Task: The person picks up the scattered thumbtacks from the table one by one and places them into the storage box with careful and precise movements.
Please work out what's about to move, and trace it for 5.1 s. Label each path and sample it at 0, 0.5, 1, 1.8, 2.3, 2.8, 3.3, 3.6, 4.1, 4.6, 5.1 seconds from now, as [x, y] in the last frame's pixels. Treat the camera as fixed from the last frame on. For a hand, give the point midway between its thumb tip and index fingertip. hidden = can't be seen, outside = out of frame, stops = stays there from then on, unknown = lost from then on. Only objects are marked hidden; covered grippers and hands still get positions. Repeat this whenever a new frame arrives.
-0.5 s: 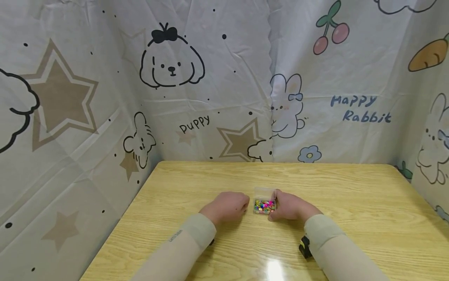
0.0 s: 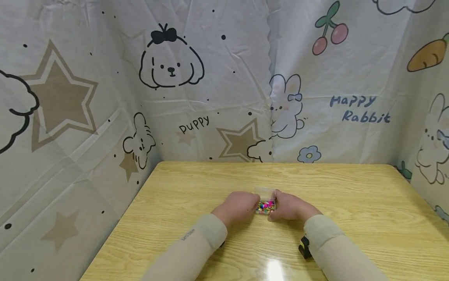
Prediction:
small colored thumbtack: hidden hidden hidden [235, 207] [253, 205] [260, 205] hidden hidden hidden hidden hidden
small colored thumbtack: hidden hidden hidden hidden hidden hidden hidden hidden [230, 207] [237, 205] [254, 205]
left hand: [249, 203] [247, 205] [231, 201] [228, 205] [246, 204] [250, 206] [241, 203] [226, 204] [222, 205] [230, 203] [245, 204]

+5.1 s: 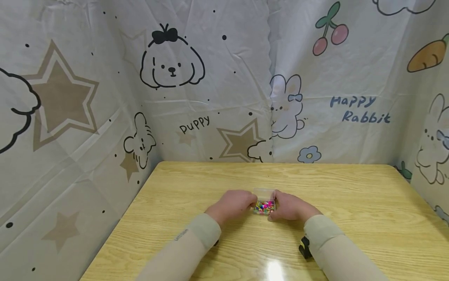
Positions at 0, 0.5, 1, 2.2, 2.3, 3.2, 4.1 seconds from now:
left hand: [246, 204] [252, 204] [239, 200] [230, 205] [235, 205] [242, 202] [220, 204]

